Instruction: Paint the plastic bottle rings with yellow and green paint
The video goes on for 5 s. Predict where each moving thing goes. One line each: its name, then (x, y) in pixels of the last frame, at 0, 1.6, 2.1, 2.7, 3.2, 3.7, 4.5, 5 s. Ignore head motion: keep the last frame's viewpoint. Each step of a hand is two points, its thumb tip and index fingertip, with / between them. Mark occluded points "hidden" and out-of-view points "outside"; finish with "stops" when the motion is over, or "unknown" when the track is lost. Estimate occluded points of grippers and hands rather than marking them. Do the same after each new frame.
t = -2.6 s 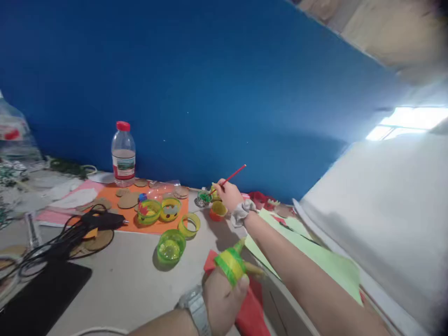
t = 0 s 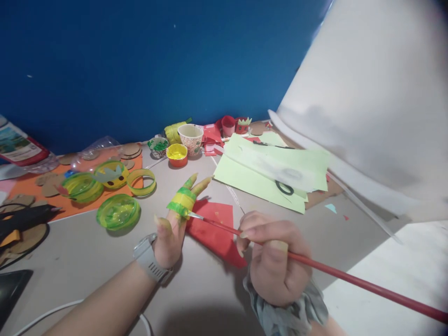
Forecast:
red paintbrush: hidden (285, 254) (286, 251) (288, 247) (291, 246) (293, 247) (291, 242) (291, 241)

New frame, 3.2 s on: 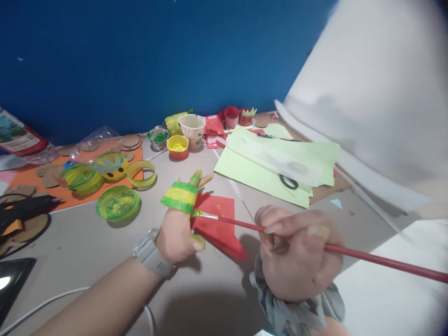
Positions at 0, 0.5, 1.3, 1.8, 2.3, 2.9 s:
green and yellow striped plastic ring: (180, 197) (180, 196) (185, 199) (186, 199) (186, 198) (191, 201)
left hand: (200, 252)/(202, 171) (196, 242)/(204, 170) (216, 264)/(216, 180) (221, 265)/(218, 181) (215, 254)/(217, 179) (228, 265)/(227, 189)
right hand: (308, 223)/(277, 236) (305, 231)/(274, 238) (311, 220)/(279, 234) (301, 217)/(275, 231) (304, 215)/(278, 229) (295, 218)/(269, 228)

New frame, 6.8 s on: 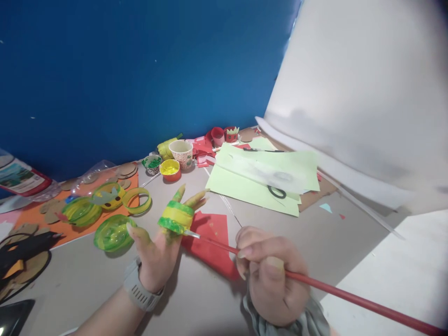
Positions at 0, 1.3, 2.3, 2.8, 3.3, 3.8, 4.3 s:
red paintbrush: hidden (291, 282) (275, 282) (274, 286) (269, 288) (263, 286) (270, 286)
left hand: (126, 215)/(179, 189) (120, 199)/(181, 182) (125, 199)/(190, 187) (122, 196)/(187, 186) (126, 191)/(187, 186) stops

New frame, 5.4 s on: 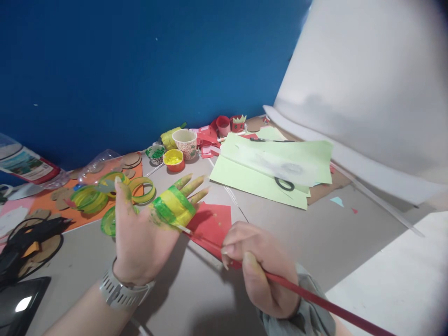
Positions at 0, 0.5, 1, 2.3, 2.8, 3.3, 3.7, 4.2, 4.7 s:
red paintbrush: (272, 278) (293, 244) (282, 243) (286, 246) (290, 244) (278, 264) (282, 260) (276, 267) (260, 270)
green and yellow striped plastic ring: hidden (172, 204) (171, 209) (171, 205) (170, 203) (166, 198) (165, 198) (165, 197) (162, 194)
right hand: (239, 252)/(225, 260) (273, 226)/(253, 233) (265, 234)/(255, 237) (243, 226)/(235, 240) (246, 224)/(240, 240) (242, 241)/(230, 248) (250, 239)/(238, 244) (242, 241)/(231, 248) (237, 248)/(225, 248)

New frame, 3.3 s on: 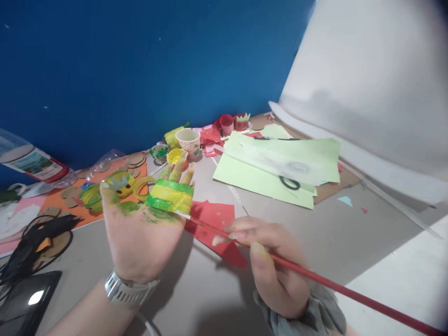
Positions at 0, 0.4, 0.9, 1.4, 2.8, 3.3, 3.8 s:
red paintbrush: (283, 263) (288, 259) (281, 267) (265, 269) (260, 255) (278, 225) (178, 103)
green and yellow striped plastic ring: (170, 197) (170, 197) (169, 195) (166, 193) (162, 193) (148, 210) (158, 220)
left hand: (105, 177)/(160, 158) (111, 177)/(163, 158) (109, 173)/(166, 159) (104, 173)/(160, 155) (101, 168)/(165, 158) (99, 200)/(166, 165) (176, 234)/(177, 188)
right hand: (246, 239)/(234, 246) (254, 238)/(242, 243) (247, 240)/(235, 247) (241, 247)/(229, 247) (239, 236)/(227, 240) (287, 217)/(262, 218) (141, 127)/(155, 134)

